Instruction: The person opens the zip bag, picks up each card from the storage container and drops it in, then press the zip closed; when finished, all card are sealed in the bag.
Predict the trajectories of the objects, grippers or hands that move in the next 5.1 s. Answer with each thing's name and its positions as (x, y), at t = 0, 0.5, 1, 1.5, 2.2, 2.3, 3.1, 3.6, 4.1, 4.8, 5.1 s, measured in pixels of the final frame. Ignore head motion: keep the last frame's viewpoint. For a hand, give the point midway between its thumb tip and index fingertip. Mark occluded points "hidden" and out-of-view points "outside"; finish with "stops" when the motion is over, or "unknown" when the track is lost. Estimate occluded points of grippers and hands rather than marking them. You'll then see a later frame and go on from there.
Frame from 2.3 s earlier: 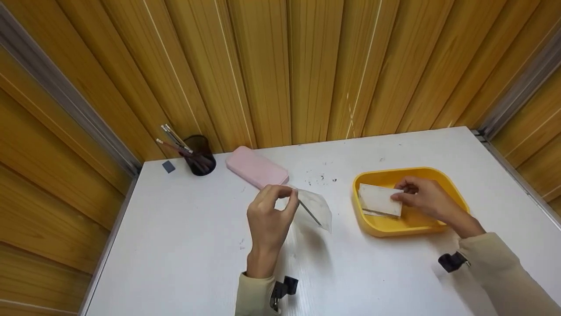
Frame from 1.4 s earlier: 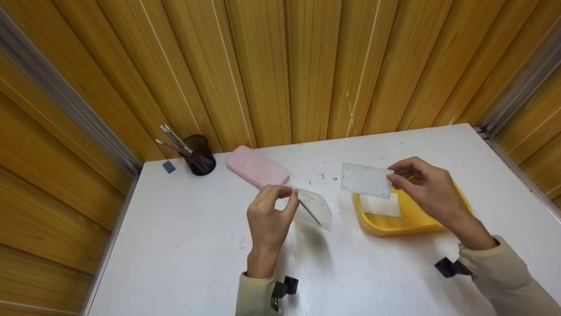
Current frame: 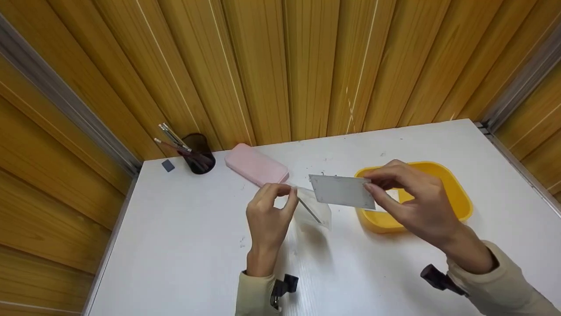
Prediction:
white card: (342, 191) (332, 206) (324, 210) (311, 206) hidden hidden hidden hidden hidden hidden hidden
right hand: (370, 189) (347, 201) (333, 202) (319, 205) (333, 204) (340, 199) (387, 191) (394, 195) (397, 201) (403, 199) (403, 196)

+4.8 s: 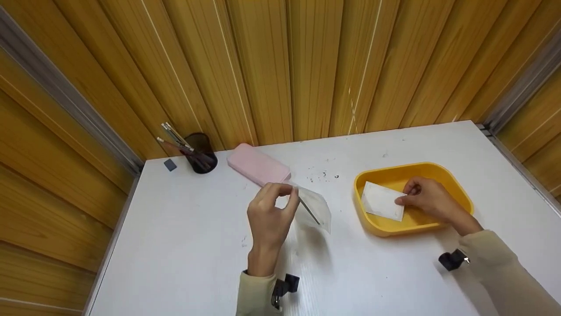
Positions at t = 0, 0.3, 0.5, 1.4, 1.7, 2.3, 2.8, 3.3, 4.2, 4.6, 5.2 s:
white card: (384, 201) (383, 199) (383, 196) (384, 184) (380, 184) hidden (354, 204) (347, 210) (334, 214) (334, 217) (328, 218)
right hand: (405, 200) (405, 197) (406, 195) (411, 181) (405, 174) (386, 181) (364, 199) (350, 202) (327, 205) (324, 208) (332, 206)

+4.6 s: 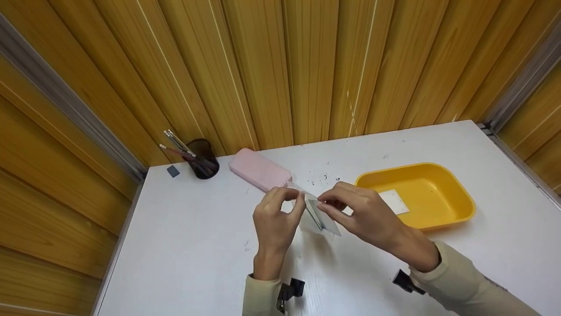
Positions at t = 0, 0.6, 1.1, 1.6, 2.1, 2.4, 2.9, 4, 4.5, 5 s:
white card: (392, 203) (392, 203) (392, 203) (392, 203) (392, 203) (392, 203) (383, 205) (384, 204) (383, 182) hidden
right hand: (323, 210) (331, 208) (362, 197) (382, 191) (393, 193) (396, 195) (397, 198) (405, 196) (408, 177) (400, 175)

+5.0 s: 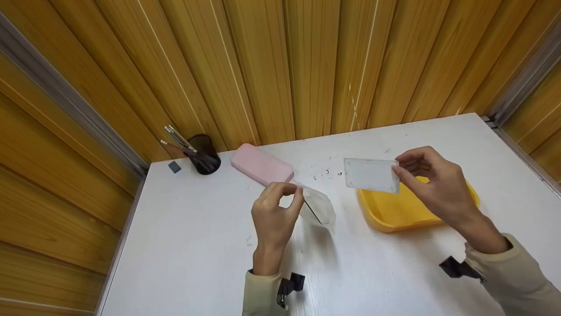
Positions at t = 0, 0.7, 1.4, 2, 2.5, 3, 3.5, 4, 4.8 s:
clear plastic zip bag: (317, 208) (316, 208) (316, 211) (316, 209) (315, 209) (313, 207) (311, 205) (306, 198) (312, 198)
white card: (371, 175) (347, 196) (333, 205) (324, 208) (318, 206) (312, 205) hidden hidden hidden
left hand: (303, 192) (302, 191) (302, 192) (303, 192) (304, 193) (303, 192) (298, 191) (285, 186) (291, 182)
right hand: (403, 169) (378, 193) (352, 205) (339, 205) (327, 208) (320, 208) (325, 210) (329, 211) (340, 190)

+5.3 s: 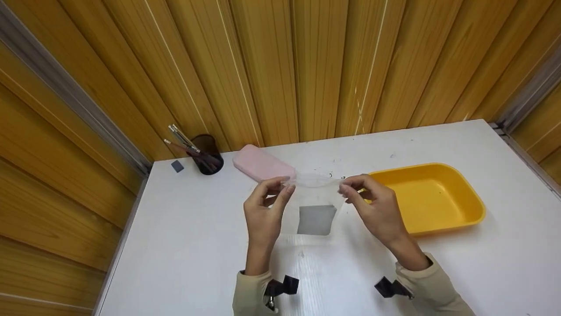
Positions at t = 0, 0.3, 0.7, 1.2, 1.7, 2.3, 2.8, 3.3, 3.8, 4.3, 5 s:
clear plastic zip bag: (314, 210) (315, 207) (323, 203) (324, 218) (330, 220) (332, 222) (330, 225) (333, 224) stops
left hand: (294, 186) (294, 187) (302, 177) (337, 191) (342, 194) (337, 199) (336, 201) (340, 202) (324, 206) (310, 210) (298, 209)
right hand: (347, 190) (349, 190) (351, 189) (344, 194) (347, 197) (349, 199) (344, 202) (349, 205) (357, 202) (361, 201) (362, 198)

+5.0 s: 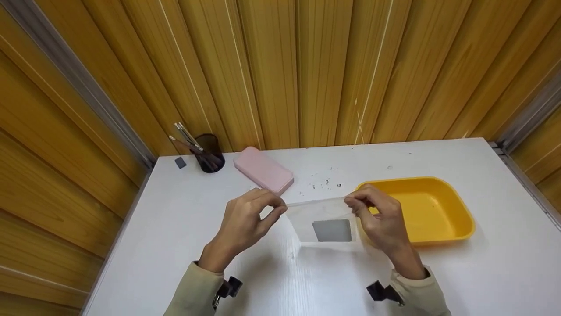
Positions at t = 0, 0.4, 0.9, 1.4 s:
clear plastic zip bag: (323, 224) (319, 214) (310, 218) (301, 215)
right hand: (351, 204) (354, 199) (348, 203) (327, 224)

